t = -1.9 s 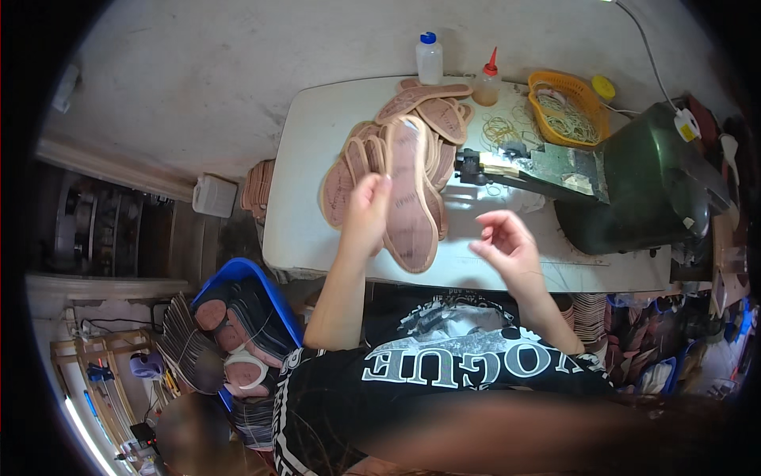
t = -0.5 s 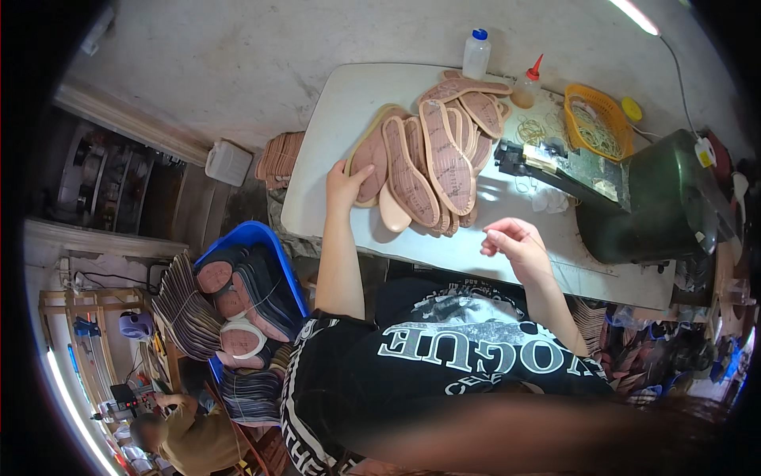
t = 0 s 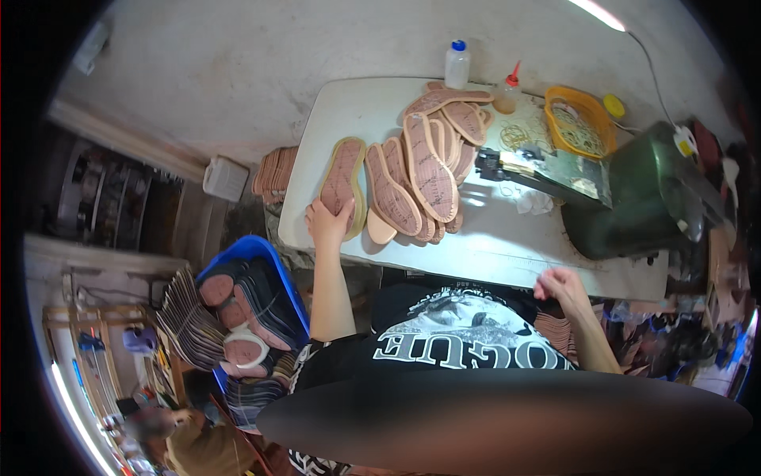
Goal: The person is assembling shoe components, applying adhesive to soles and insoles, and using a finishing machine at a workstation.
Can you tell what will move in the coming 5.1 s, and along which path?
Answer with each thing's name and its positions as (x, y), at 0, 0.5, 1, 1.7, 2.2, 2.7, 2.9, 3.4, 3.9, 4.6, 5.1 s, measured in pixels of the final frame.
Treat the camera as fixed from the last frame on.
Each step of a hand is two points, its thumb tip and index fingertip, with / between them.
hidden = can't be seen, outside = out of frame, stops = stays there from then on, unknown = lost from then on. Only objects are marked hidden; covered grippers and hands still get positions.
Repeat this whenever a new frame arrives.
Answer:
pink insole with tan edging: (342, 184) (344, 184) (435, 146) (453, 145) (487, 169) (499, 190) (489, 187) (478, 171) (493, 179) (502, 168) (493, 146)
left hand: (350, 202)/(323, 199) (338, 183)/(321, 183) (397, 166)/(396, 162) (411, 170)/(414, 161) (463, 158)/(464, 152) (490, 174)/(497, 173) (485, 179)/(488, 176) (493, 148)/(475, 120) (502, 141)/(485, 132) (509, 129)/(482, 120) (504, 153)/(507, 129)
right hand: (540, 280)/(539, 288) (588, 212)/(580, 234) (575, 200)/(568, 206) (563, 199)/(551, 193) (492, 220)/(480, 199) (520, 199)/(466, 186) (493, 198)/(474, 208) (481, 212)/(474, 221) (500, 209)/(486, 206) (500, 218)/(487, 218) (499, 182)/(482, 184)

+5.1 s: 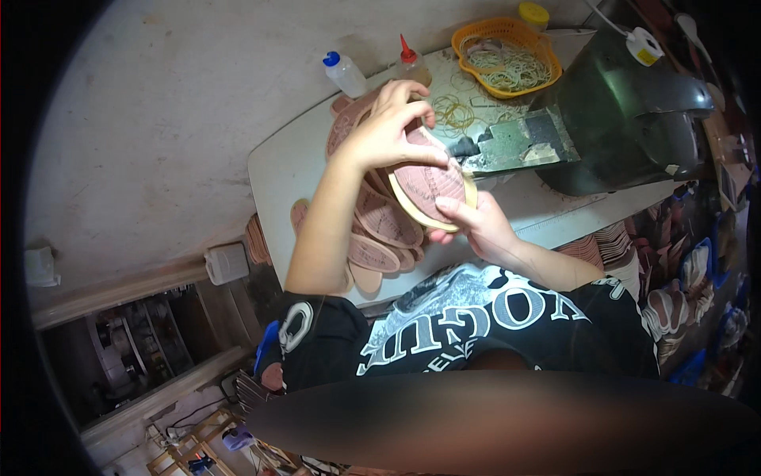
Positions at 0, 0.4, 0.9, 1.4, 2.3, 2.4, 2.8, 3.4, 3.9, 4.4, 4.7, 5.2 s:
pink insole with tan edging: (419, 167) (406, 158) (390, 173) (390, 204) (449, 206) (449, 201) (436, 177) (426, 149) (414, 142) (409, 150) (401, 162) (378, 193)
left hand: (438, 155)/(429, 124) (431, 165)/(423, 139) (425, 163)/(402, 154) (417, 163)/(399, 174) (436, 170)/(418, 202) (431, 166)/(410, 198) (417, 135)/(401, 153) (423, 137)/(422, 127) (417, 127)/(380, 87) (432, 166)/(426, 143) (427, 166)/(419, 150) (427, 160)/(414, 167)
right hand: (443, 201)/(430, 205) (441, 186)/(426, 192) (449, 178)/(428, 185) (437, 177)/(428, 185) (464, 259)/(458, 259) (466, 254)/(460, 255) (458, 212)/(445, 216) (447, 194)/(435, 206) (442, 177)/(428, 186) (445, 174)/(425, 186) (447, 168)/(426, 182) (441, 163)/(428, 176)

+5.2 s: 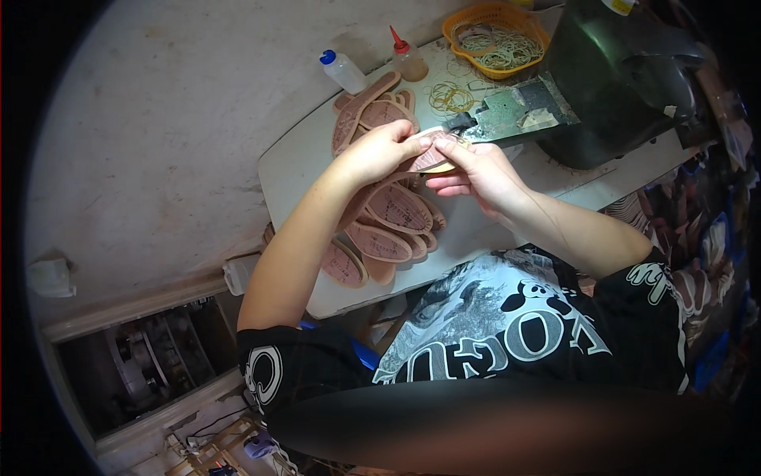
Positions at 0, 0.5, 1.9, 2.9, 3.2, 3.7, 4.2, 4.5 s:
pink insole with tan edging: (383, 176) (424, 213) (440, 214) (467, 247) (476, 252) (490, 246) (487, 245) (479, 238)
left hand: (429, 140)/(418, 150) (431, 149)/(431, 164) (454, 217)/(428, 180) (488, 261)/(501, 233) (494, 271)/(507, 237) (502, 272)/(498, 237) (497, 272)/(490, 233) (498, 267)/(491, 224)
right hand: (441, 139)/(431, 155) (442, 146)/(434, 158) (460, 220)/(458, 178) (525, 242)/(517, 202) (527, 245)/(509, 215) (528, 241)/(508, 216) (525, 238)/(501, 222) (516, 233)/(502, 202)

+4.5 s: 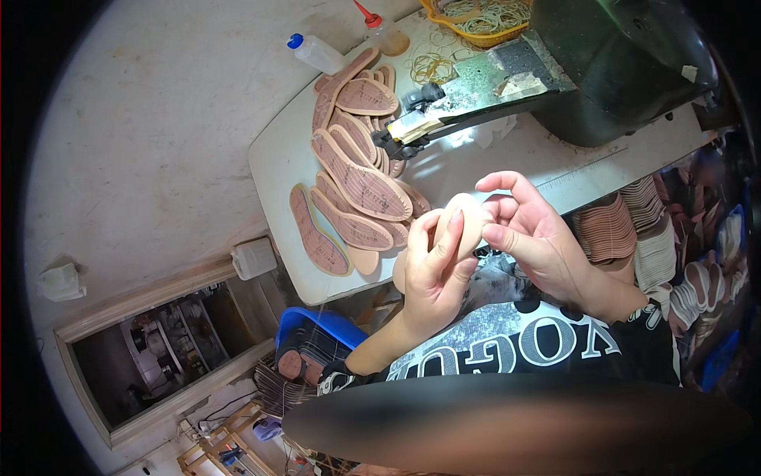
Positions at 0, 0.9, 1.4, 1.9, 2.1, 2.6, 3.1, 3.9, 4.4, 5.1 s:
pink insole with tan edging: (448, 232) (330, 150) (322, 119) (358, 219) (362, 244) (402, 326) (411, 336) (331, 248) (322, 236) (315, 251)
left hand: (477, 264)/(464, 215) (379, 134)/(360, 134) (382, 120)/(355, 126) (389, 181)/(386, 196) (401, 236)/(386, 219) (440, 265)/(423, 266) (439, 271)/(416, 253) (327, 227)/(334, 203) (330, 228)/(334, 208) (313, 224)/(318, 199)
right hand: (489, 228)/(476, 189) (409, 168)/(395, 179) (410, 140)/(399, 165) (414, 161)/(408, 185) (418, 224)/(410, 225) (454, 270)/(439, 257) (454, 299)/(440, 273) (457, 252)/(440, 208) (445, 261)/(431, 249) (456, 243)/(447, 250)

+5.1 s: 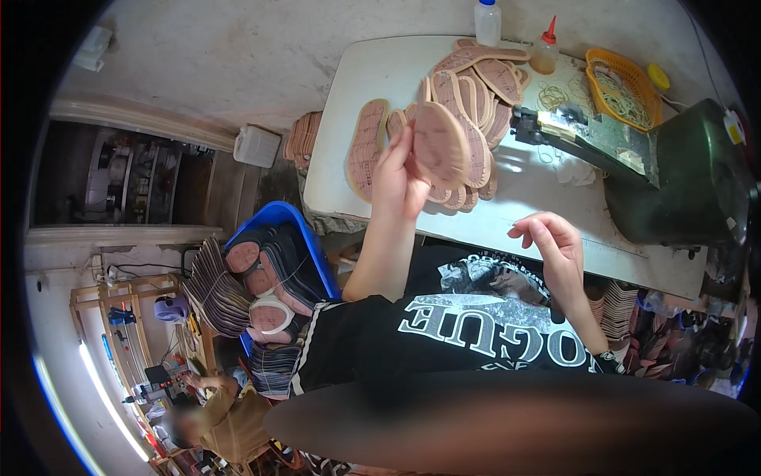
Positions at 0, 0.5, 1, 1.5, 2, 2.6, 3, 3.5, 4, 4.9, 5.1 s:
pink insole with tan edging: (439, 143) (452, 152) stops
pink insole with tan edging: (366, 150) (366, 154) (452, 145) (520, 181) (504, 172) (515, 147) (525, 132) (533, 122) (526, 115) (496, 101) (490, 117)
left hand: (401, 132)/(415, 117) (372, 158)/(337, 148) (434, 158)/(430, 138) (524, 160)/(531, 151) (520, 176)/(516, 158) (538, 151)/(520, 134) (530, 95)/(527, 93) (539, 86)/(534, 86) (539, 63)/(507, 44) (533, 111)/(514, 103) (527, 109)/(509, 113)
right hand: (532, 226)/(515, 228) (545, 213)/(529, 220) (480, 233)/(477, 214) (536, 196)/(506, 189) (523, 198)/(513, 203) (520, 202)/(514, 194) (541, 179)/(529, 179) (540, 180)/(524, 172) (532, 155)/(515, 151) (551, 121)/(525, 120) (545, 122)/(522, 123)

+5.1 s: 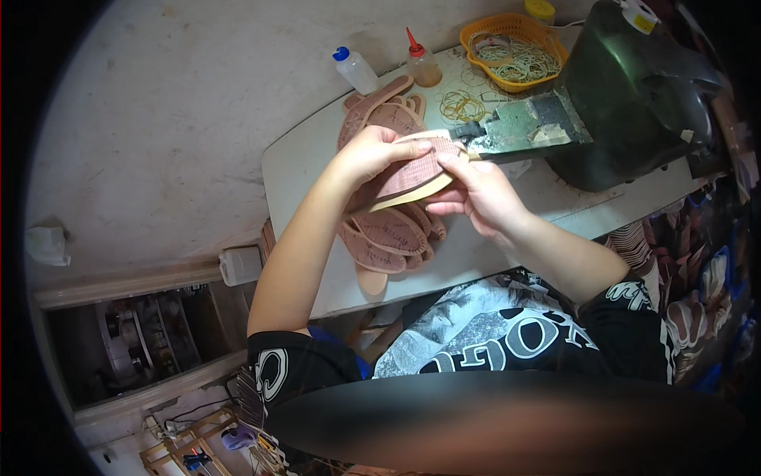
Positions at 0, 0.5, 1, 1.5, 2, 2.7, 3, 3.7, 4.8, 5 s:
pink insole with tan edging: (398, 176) (478, 205) (454, 189) (447, 165) (431, 131) (407, 157) (391, 191) (475, 198) (382, 217) (398, 224)
stack of pink insoles: (385, 242) (385, 242) (385, 242) (385, 242) (385, 242) (385, 242) (385, 242) (385, 242) (385, 221) (400, 226)
left hand: (426, 147)/(416, 156) (451, 154)/(444, 196) (435, 146)/(421, 170) (417, 117)/(396, 148) (424, 136)/(443, 91) (431, 153)/(415, 150) (432, 157)/(419, 162) (441, 148)/(424, 176) (376, 239)/(354, 235) (384, 252)/(368, 238)
right hand: (445, 154)/(428, 164) (467, 198)/(459, 194) (452, 203)/(443, 200) (462, 212)/(454, 220) (441, 168)/(431, 172) (457, 156)/(437, 173) (455, 149)/(439, 165) (501, 229)/(493, 235) (403, 235)/(402, 181) (414, 246)/(427, 184)

